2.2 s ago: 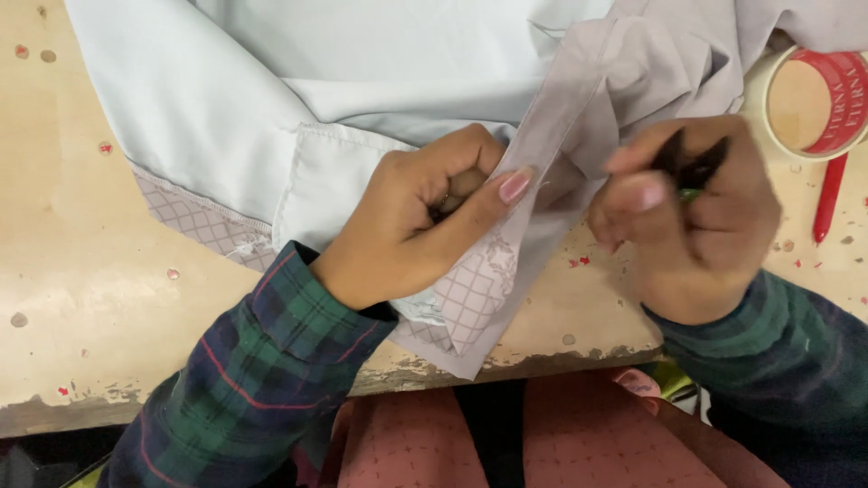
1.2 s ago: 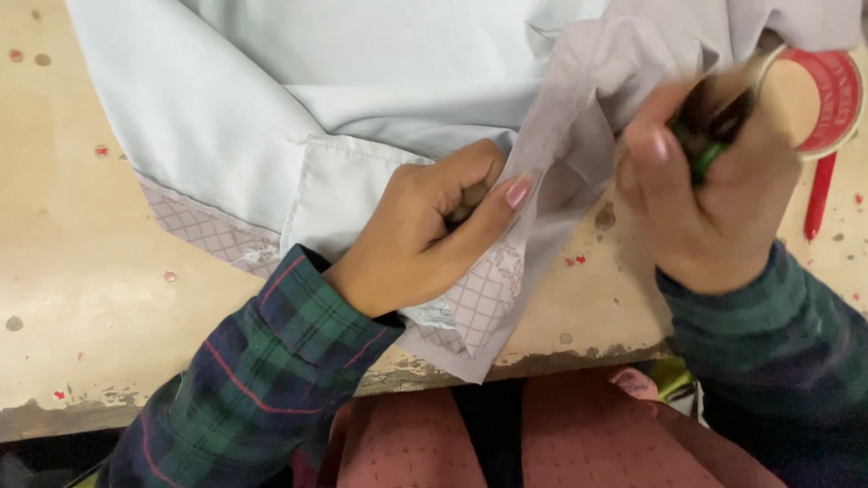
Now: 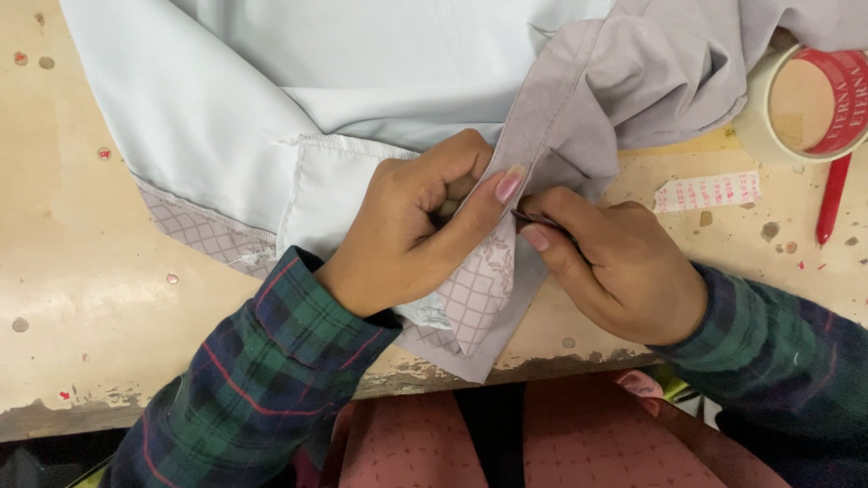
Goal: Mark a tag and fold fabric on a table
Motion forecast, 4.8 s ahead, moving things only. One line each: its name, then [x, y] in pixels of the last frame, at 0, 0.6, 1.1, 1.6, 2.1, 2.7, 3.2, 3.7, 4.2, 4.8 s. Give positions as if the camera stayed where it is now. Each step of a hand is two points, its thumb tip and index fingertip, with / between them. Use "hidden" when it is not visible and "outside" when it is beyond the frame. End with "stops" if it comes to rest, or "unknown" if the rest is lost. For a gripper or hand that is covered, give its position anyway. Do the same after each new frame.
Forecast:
green thread snips: [549, 224] hidden hidden [519, 257] [519, 254] [526, 254] [607, 253] [534, 256] [533, 254] [555, 248]
left hand: [512, 178]/[470, 218] [511, 177]/[465, 220] [514, 181]/[479, 219] [514, 183]/[477, 217] [517, 186]/[487, 218] [518, 184]/[500, 215] [519, 191]/[481, 218] [513, 187]/[492, 214] [516, 191]/[490, 215] [519, 198]/[497, 221]
right hand: [538, 237]/[530, 227] [516, 265]/[511, 271] [518, 282]/[502, 271] [517, 270]/[501, 258] [518, 268]/[494, 245] [520, 265]/[505, 248] [626, 220]/[583, 247] [528, 270]/[513, 251] [529, 269]/[510, 249] [553, 258]/[533, 260]

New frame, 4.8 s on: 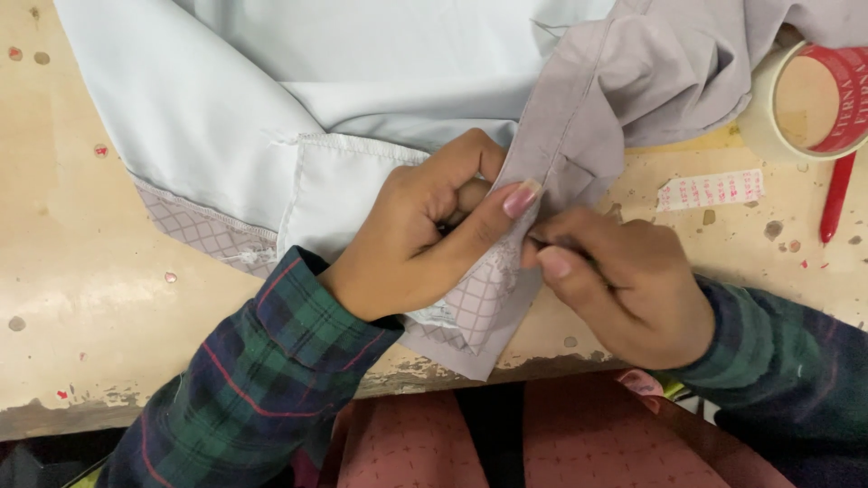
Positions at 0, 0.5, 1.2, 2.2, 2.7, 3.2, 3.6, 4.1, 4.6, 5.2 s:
green thread snips: [559, 248] [546, 244] [545, 240] [619, 235] [586, 245] [581, 266] [563, 274] [583, 273] [558, 262] outside
left hand: [524, 197]/[501, 220] [522, 194]/[503, 217] [525, 197]/[506, 216] [513, 181]/[480, 219] [529, 199]/[478, 230] [522, 195]/[476, 234] [524, 198]/[482, 237] [521, 183]/[471, 225] [522, 187]/[476, 227] [548, 195]/[501, 215]
right hand: [557, 258]/[536, 260] [542, 257]/[530, 248] [539, 252]/[529, 240] [542, 235]/[548, 209] [546, 231]/[554, 215] [511, 276]/[528, 246] [531, 254]/[526, 250] [494, 290]/[533, 248] [535, 239]/[531, 243] outside/[810, 164]

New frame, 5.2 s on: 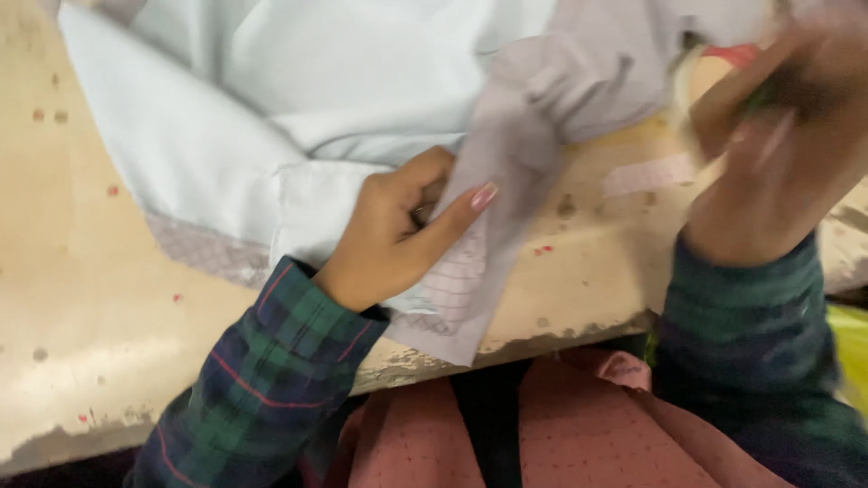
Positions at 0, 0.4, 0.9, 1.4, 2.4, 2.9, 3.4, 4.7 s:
grey shirt with pale blue lining: [387, 122] [431, 144] [272, 147] [237, 192] [278, 284] [322, 216] [394, 103] [402, 225]
green thread snips: [773, 95] [825, 176] [837, 160] [855, 186] stops
left hand: [483, 188]/[451, 209] [221, 336]/[256, 325] [129, 318]/[117, 330] [88, 295]/[85, 311] [21, 397]/outside unknown
right hand: [751, 126]/[702, 144] [824, 184]/[853, 147] [831, 173]/[863, 141] [639, 249]/[612, 242] [588, 293]/[575, 275] unknown

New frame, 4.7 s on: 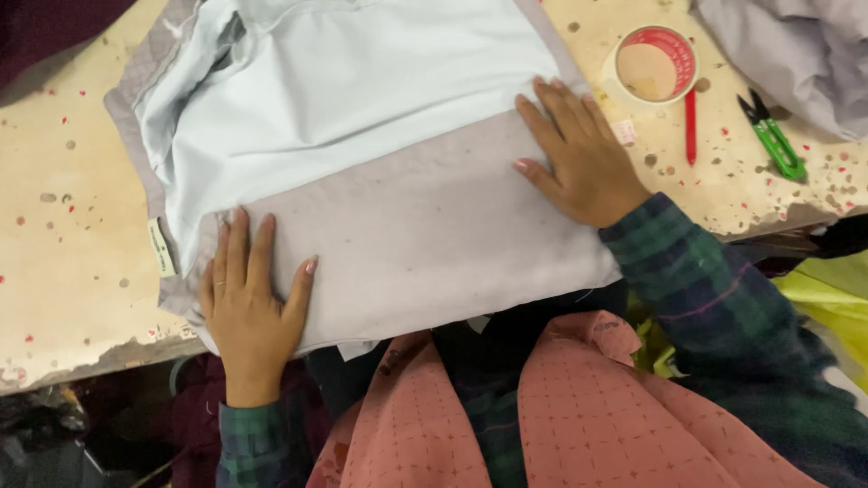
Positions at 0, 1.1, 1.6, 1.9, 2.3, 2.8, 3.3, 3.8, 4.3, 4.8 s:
grey shirt with pale blue lining: [387, 169] [408, 150] [384, 161] [396, 142] [404, 179] [397, 185] [422, 192] [404, 150] [384, 160] [382, 157]
left hand: [309, 264]/[271, 220] [377, 235]/[358, 175] [179, 172]/[179, 163] [183, 79]/[121, 70] [262, 288]/[292, 269] [266, 279]/[279, 261] [204, 183]/[202, 212] [178, 61]/[73, 5] [296, 260]/[282, 240] [339, 277]/[281, 241]
right hand: [518, 162]/[520, 98] [531, 213]/[544, 146] [545, 200]/[561, 130] [549, 199]/[563, 131] [569, 194]/[564, 143] [488, 58]/[461, 17] [596, 50]/[572, 32] [551, 51]/outside [501, 193]/[504, 118] [295, 208]/[267, 210]

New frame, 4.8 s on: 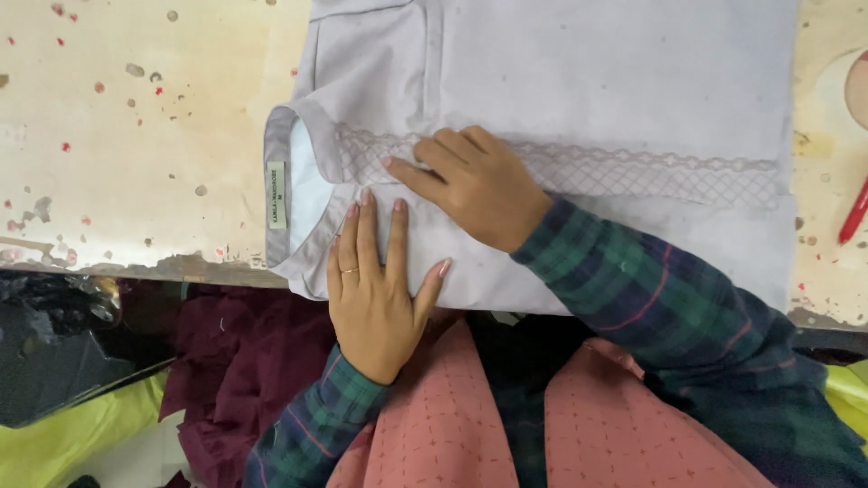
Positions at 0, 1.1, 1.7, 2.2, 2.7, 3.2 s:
grey shirt with pale blue lining: [542, 142] [545, 158] [553, 165] [556, 163] [552, 174] [545, 161]
left hand: [450, 259]/[399, 202] [463, 255]/[385, 187] [448, 252]/[398, 196] [449, 251]/[398, 195] [451, 264]/[401, 209] [512, 236]/[509, 187]
right hand: [420, 169]/[391, 162] [670, 235]/[641, 194] [807, 206]/[802, 199] [790, 214]/[801, 207] [803, 235]/[816, 236] [463, 163]/[422, 127]

